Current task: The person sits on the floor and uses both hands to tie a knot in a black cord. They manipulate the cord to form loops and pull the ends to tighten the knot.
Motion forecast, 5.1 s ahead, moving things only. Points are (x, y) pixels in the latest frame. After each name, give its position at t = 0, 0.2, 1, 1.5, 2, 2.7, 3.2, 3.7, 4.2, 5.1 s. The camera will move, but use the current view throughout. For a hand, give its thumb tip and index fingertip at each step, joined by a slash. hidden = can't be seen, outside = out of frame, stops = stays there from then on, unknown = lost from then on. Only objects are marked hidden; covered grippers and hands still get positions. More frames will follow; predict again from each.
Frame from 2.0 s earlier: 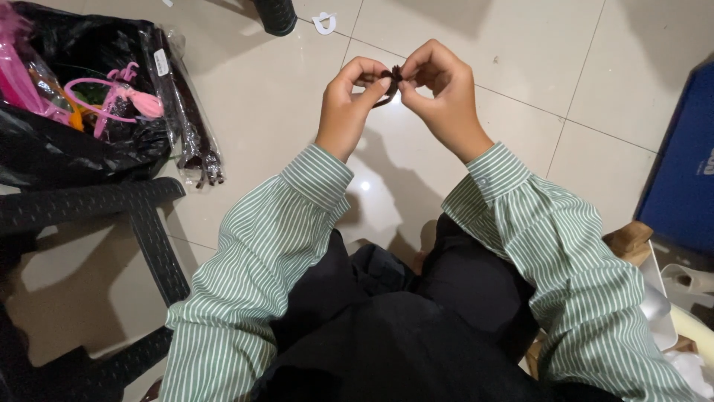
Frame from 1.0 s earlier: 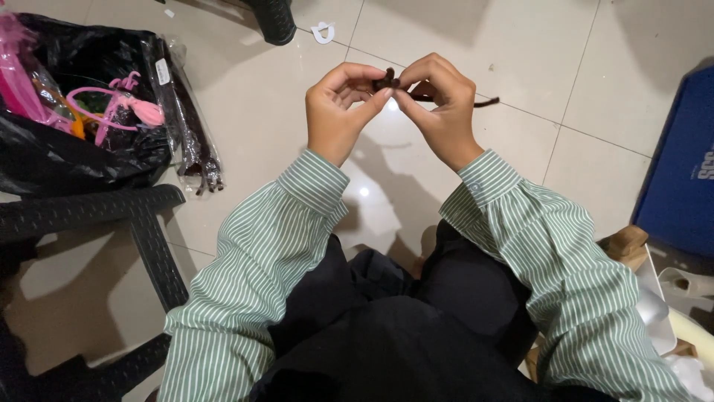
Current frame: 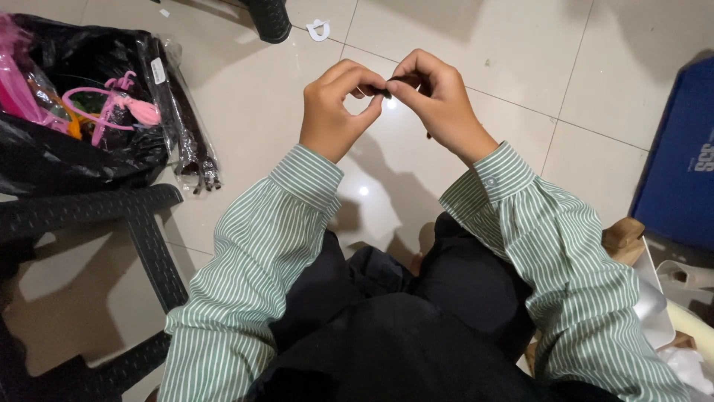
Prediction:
left hand: (378, 94)/(384, 91) (381, 89)/(379, 77) (377, 96)/(373, 87) (373, 93)/(370, 90) (380, 93)/(378, 88) (378, 86)/(382, 84) (372, 77)/(380, 84) (370, 74)/(376, 83) (380, 84)/(387, 86) (380, 92)/(379, 83)
right hand: (391, 83)/(399, 88) (395, 78)/(398, 81) (388, 92)/(391, 83) (386, 95)/(396, 92) (390, 86)/(391, 86) (387, 88)/(385, 83) (387, 88)/(385, 83) (379, 95)/(392, 75) (392, 95)/(396, 87) (397, 89)/(395, 84)

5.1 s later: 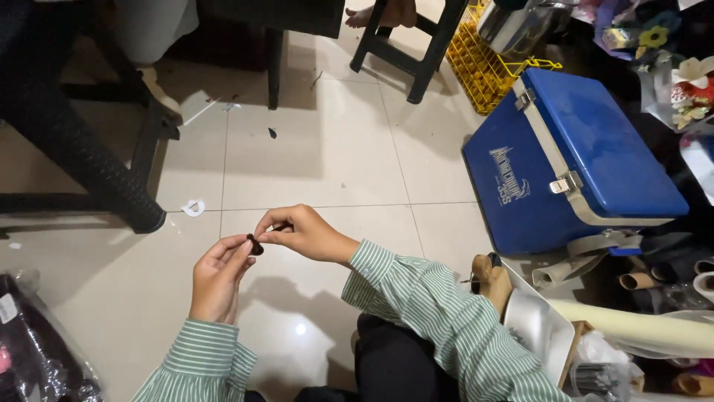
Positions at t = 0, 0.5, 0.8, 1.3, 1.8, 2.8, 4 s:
dark brown pipe cleaner: (255, 245) (251, 243) (247, 236) (243, 226) (239, 230) stops
left hand: (250, 245)/(248, 238) (245, 241)/(242, 237) (247, 235)/(239, 232) (238, 233)/(229, 221) (235, 230)/(222, 220) (249, 232)/(233, 223) (244, 237)/(217, 225)
right hand: (258, 240)/(255, 237) (255, 237)/(246, 235) (250, 233)/(244, 226) (256, 230)/(252, 233) (248, 240)/(249, 246) (250, 231)/(252, 238) (251, 227)/(251, 227)

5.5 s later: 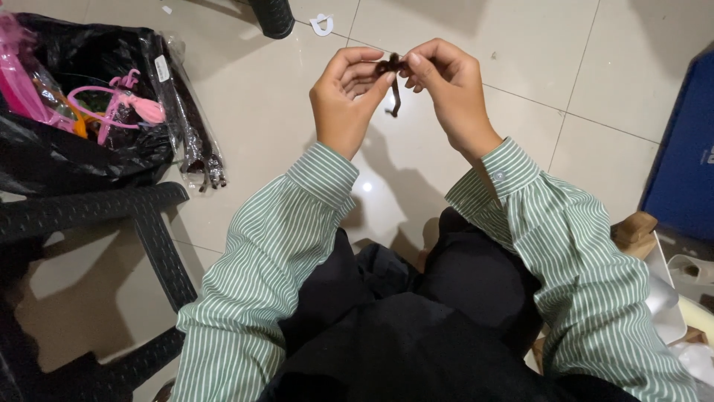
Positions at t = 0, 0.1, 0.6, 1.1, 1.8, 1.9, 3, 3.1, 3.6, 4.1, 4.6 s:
dark brown pipe cleaner: (393, 66) (390, 63) (398, 64) (398, 67) (396, 64) (394, 62) (390, 58) (387, 60) (386, 62) (383, 62) (374, 63)
left hand: (393, 76)/(378, 59) (391, 75)/(378, 62) (395, 76)/(387, 60) (393, 79)/(389, 67) (386, 68)/(383, 60) (381, 66)/(379, 59) (384, 70)/(379, 65) (387, 68)/(386, 59) (379, 63)/(381, 57) (376, 62)/(379, 55) (370, 60)/(381, 60)
right hand: (411, 55)/(406, 67) (405, 65)/(404, 67) (407, 59)/(410, 68) (406, 62)/(410, 71) (405, 58)/(413, 67) (407, 56)/(408, 66) (396, 66)/(401, 66) (394, 67)/(396, 68) (408, 62)/(415, 70) (405, 64)/(412, 69) (399, 66)/(401, 72)

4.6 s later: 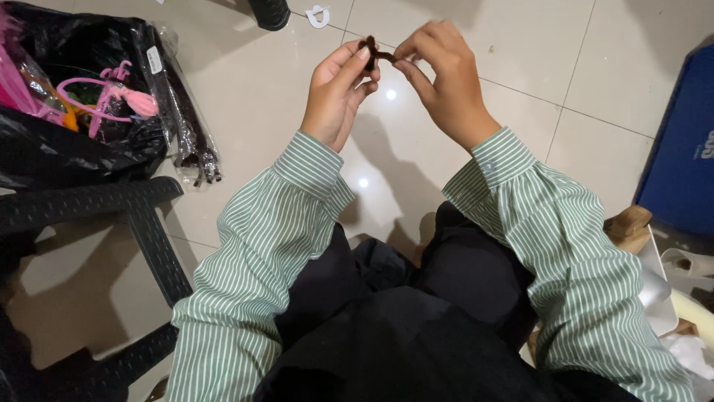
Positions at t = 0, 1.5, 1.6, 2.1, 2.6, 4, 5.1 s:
dark brown pipe cleaner: (371, 54) (387, 60) (387, 60) (391, 63) (390, 58) (383, 58) (391, 53)
left hand: (367, 50)/(378, 50) (381, 57)/(383, 52) (376, 55)/(387, 57) (391, 65)/(380, 60) (390, 67)/(386, 54) (379, 56)/(371, 54) (376, 54)/(380, 44)
right hand: (397, 57)/(399, 62) (420, 55)/(396, 52) (423, 57)/(400, 52) (411, 50)/(407, 38) (401, 55)/(398, 46) (394, 65)/(405, 68) (404, 56)/(416, 60)

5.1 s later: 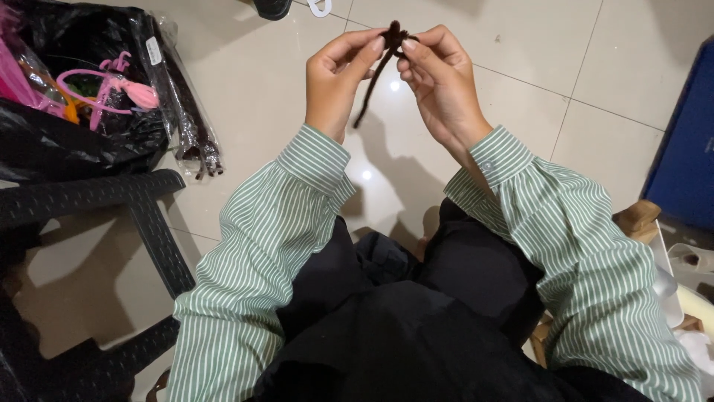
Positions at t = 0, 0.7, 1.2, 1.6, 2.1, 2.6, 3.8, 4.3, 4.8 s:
left hand: (379, 43)/(383, 33) (392, 55)/(380, 37) (387, 57)/(380, 44) (390, 60)/(383, 45) (394, 57)/(385, 33) (382, 48)/(372, 30) (387, 45)/(371, 12) (366, 39)/(357, 30) (356, 104)/(358, 98)
right hand: (407, 45)/(420, 49) (400, 46)/(417, 52) (399, 47)/(403, 43) (395, 48)/(399, 48) (402, 42)/(409, 48) stops

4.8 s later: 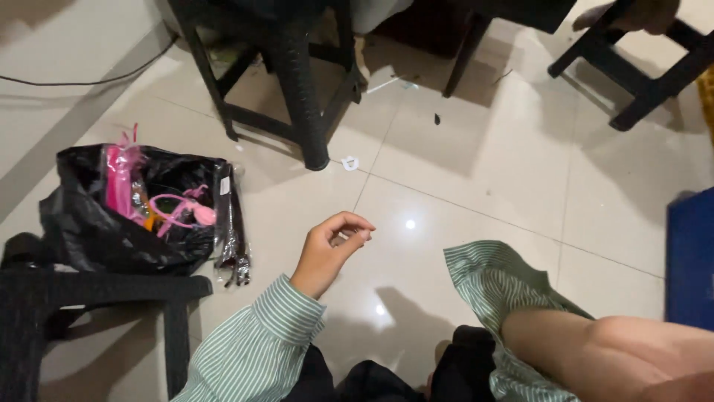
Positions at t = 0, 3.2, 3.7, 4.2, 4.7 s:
dark brown pipe cleaner: hidden hidden outside (565, 157) (381, 217)
left hand: (368, 233)/(370, 229) (417, 235)/(424, 232) (410, 240)/(419, 240) (396, 231)/(408, 230) (382, 223)/(378, 214)
right hand: (645, 45)/(652, 51) (707, 176)/(674, 229) outside (618, 164)/(607, 164) (395, 207)/(396, 207)

